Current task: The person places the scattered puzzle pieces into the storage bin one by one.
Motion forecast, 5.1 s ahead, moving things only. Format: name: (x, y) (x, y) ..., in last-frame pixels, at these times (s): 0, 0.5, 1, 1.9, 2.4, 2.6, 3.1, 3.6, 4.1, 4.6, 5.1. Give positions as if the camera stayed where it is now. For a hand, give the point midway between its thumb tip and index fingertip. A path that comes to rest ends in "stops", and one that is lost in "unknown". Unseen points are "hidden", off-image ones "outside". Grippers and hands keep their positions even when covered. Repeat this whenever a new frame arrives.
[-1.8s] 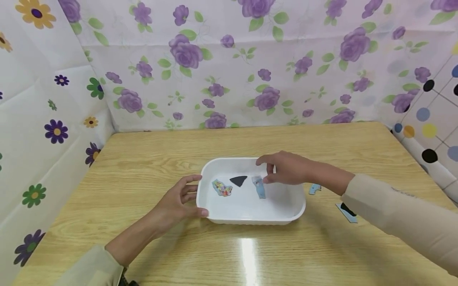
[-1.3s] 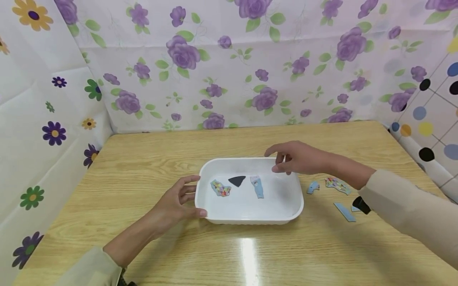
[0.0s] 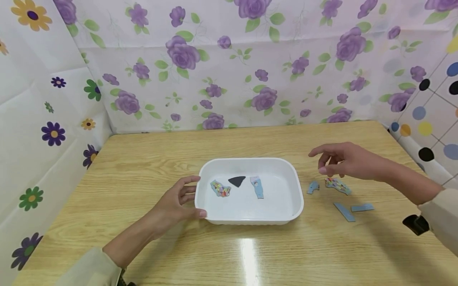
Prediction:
short light blue strip piece: (363, 207) (363, 207) (363, 207) (363, 207) (362, 208) (362, 209) (359, 203) (355, 193) (354, 184) (346, 180) (331, 173)
right hand: (309, 162) (333, 172) (350, 182) (362, 202) (359, 202) (358, 202) (357, 200) (355, 191) (355, 183) (347, 177) (332, 170)

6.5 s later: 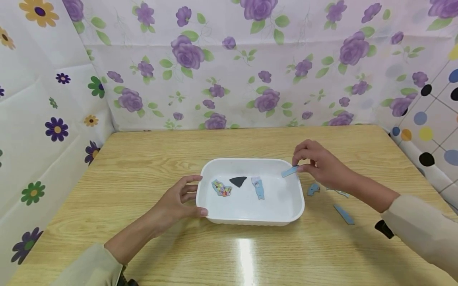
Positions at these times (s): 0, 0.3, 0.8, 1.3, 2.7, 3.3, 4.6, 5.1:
short light blue strip piece: (290, 172) (277, 178) (275, 188) stops
right hand: (292, 169) (279, 174) (280, 166) (291, 160) (328, 172) (335, 183) (331, 187) (331, 186)

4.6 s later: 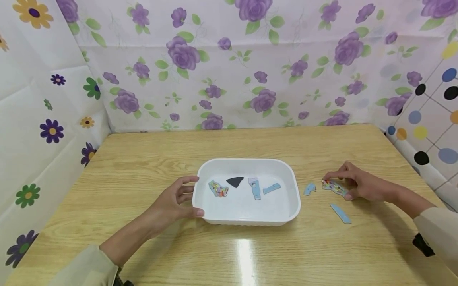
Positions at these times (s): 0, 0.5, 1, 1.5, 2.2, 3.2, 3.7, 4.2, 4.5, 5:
multicolored patterned puzzle piece: (335, 188) (335, 185) (334, 181) (331, 171) (311, 162) (257, 183) (235, 194) (226, 210) stops
right hand: (327, 186) (327, 185) (326, 180) (323, 169) (304, 161) (253, 183) (232, 196) (229, 196) (233, 191) (254, 180)

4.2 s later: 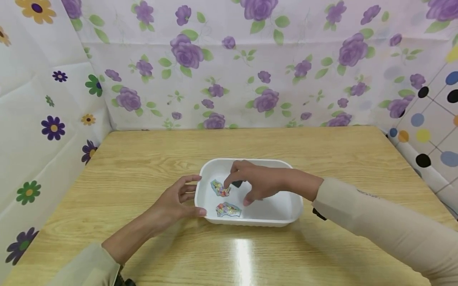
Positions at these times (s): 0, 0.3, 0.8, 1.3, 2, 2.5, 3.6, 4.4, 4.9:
right hand: (232, 196) (236, 191) (258, 180) (270, 178) (297, 170) (314, 176) (333, 207) (333, 212) (334, 212)

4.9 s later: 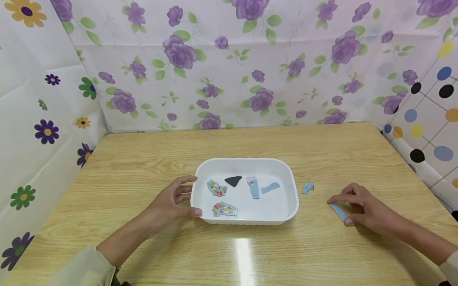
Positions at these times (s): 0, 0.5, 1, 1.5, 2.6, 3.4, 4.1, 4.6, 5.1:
long light blue pointed strip piece: (339, 212) (339, 213) (335, 202) (333, 197) (321, 186) (291, 179) (249, 214) stops
right hand: (330, 210) (329, 210) (325, 201) (323, 196) (313, 183) (284, 176) (248, 208) (260, 193) (281, 180)

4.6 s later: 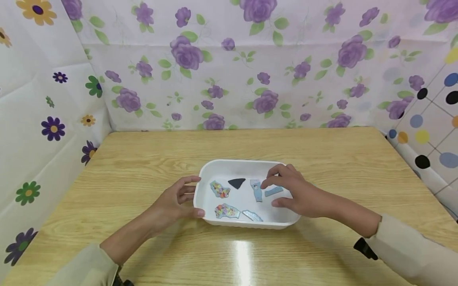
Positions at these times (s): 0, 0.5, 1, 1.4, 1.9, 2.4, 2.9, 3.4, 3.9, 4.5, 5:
small light blue notched piece: (311, 192) (311, 192) (311, 192) (311, 192) (311, 190) (306, 190) (308, 190) (313, 186) (312, 184) (293, 186) hidden
right hand: (264, 195) (285, 182) (302, 180) (308, 187) (304, 190) (300, 189) (300, 190) (305, 186) (305, 183) (287, 186) (274, 205)

